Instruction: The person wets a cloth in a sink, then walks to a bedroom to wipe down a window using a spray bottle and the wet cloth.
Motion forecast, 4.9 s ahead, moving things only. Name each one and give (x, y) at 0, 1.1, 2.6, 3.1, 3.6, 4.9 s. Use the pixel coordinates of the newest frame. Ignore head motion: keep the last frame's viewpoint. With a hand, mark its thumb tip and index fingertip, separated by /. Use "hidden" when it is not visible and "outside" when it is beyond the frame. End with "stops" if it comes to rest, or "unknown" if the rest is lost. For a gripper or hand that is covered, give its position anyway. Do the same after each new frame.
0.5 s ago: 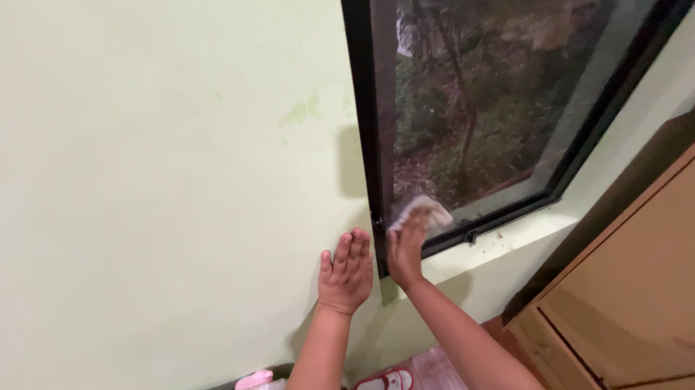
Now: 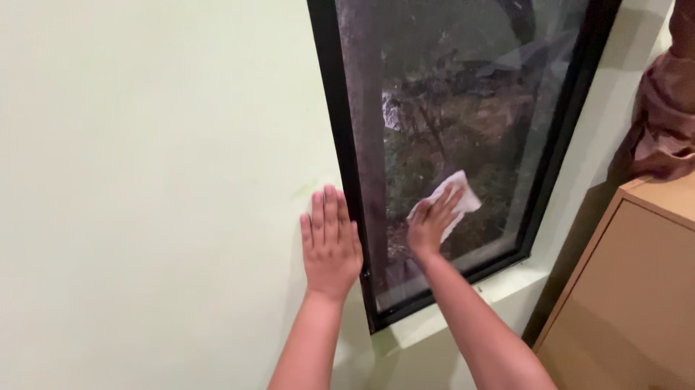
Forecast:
white cleaning cloth: (450, 203) (400, 120) (426, 82) (461, 129) (496, 34) (568, 55)
left hand: (352, 226)/(339, 194) (337, 177)/(323, 129) (384, 124)/(365, 69) (380, 136)/(367, 84) (407, 128)/(401, 73) (498, 115)/(503, 69)
right hand: (420, 200)/(447, 181) (366, 142)/(373, 104) (391, 108)/(396, 69) (429, 128)/(457, 98) (462, 48)/(481, 9) (548, 64)/(571, 41)

